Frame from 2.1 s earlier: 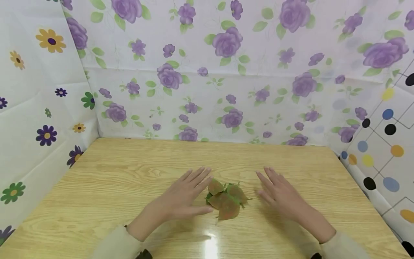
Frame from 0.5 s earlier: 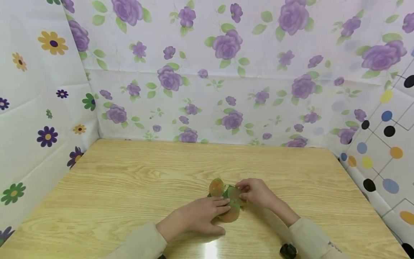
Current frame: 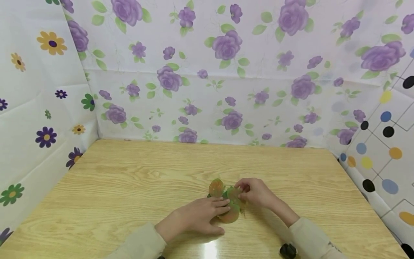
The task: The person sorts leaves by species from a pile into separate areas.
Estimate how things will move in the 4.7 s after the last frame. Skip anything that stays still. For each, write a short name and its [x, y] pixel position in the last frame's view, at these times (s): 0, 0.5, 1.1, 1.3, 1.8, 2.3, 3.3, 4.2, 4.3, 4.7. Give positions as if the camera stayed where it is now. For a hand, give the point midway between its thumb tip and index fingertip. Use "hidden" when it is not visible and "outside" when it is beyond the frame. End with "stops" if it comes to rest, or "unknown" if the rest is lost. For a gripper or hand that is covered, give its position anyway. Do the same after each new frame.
orange-green leaf: [235, 195] [236, 191] [252, 168] [261, 163] [285, 168] [298, 171] stops
right hand: [234, 191] [237, 184] [254, 163] [262, 159] [285, 163] [297, 168] [301, 170] stops

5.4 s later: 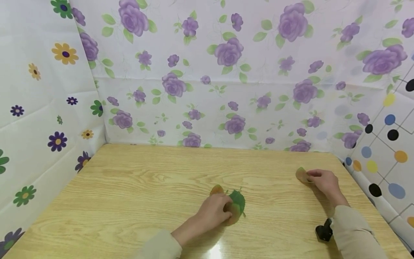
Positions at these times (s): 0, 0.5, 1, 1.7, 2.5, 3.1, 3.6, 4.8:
orange-green leaf: [233, 214] [233, 214] [238, 215] [256, 198] [282, 173] stops
left hand: [228, 208] [229, 205] [232, 205] [249, 191] [274, 169] [276, 169] [276, 170] [278, 166]

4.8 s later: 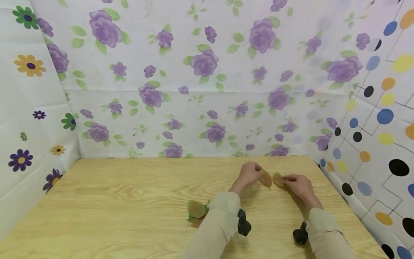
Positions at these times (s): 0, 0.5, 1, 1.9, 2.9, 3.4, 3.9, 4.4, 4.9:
orange-green leaf: [197, 222] [197, 222] [197, 222] [197, 222] [197, 222] [199, 222] [204, 219] [212, 207] [224, 190]
left hand: [258, 171] [260, 169] [217, 193] [194, 220] stops
right hand: [279, 178] [280, 178] [280, 175] [280, 169] [210, 212] [205, 212] [209, 208] [216, 196] [228, 179]

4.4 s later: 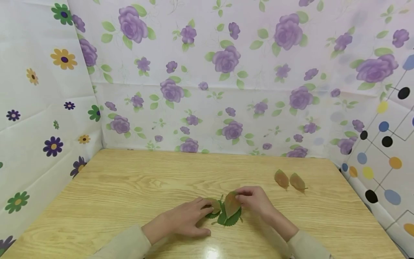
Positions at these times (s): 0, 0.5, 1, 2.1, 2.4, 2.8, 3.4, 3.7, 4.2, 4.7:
orange-green leaf: [232, 204] [243, 187] [256, 176] [268, 176] stops
orange-green leaf: [213, 206] [213, 206] [213, 206] [213, 206] [213, 206] [214, 206] [212, 204] [211, 203] [213, 204] [220, 189]
left hand: [210, 217] [210, 217] [209, 217] [210, 215] [210, 210] [208, 208] [207, 201] [209, 197] [208, 194] [217, 180]
right hand: [232, 193] [244, 177] [255, 168] [267, 169] [267, 170] stops

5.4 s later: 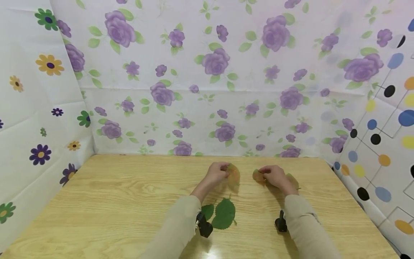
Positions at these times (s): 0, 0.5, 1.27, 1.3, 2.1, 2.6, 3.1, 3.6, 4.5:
orange-green leaf: [233, 174] [241, 174] [246, 176] stops
left hand: [226, 169] [233, 168] [237, 170] [237, 170] [238, 169] [237, 171] [232, 175] [222, 191] [206, 209]
right hand: [257, 172] [257, 172] [257, 172] [257, 172] [257, 172] [257, 172] [258, 171] [247, 168] [217, 217]

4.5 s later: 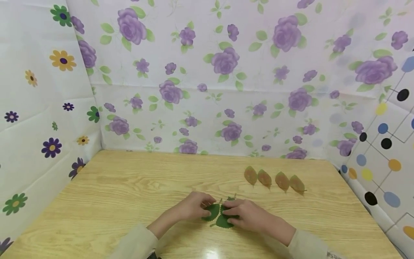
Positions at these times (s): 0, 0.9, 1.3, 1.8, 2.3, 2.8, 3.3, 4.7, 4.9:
dark green serrated leaf: [212, 212] [212, 210] [212, 208] [210, 206] [189, 192] [159, 180] [148, 180] stops
left hand: [211, 207] [209, 207] [209, 206] [206, 202] [186, 188] [157, 176] [146, 178] stops

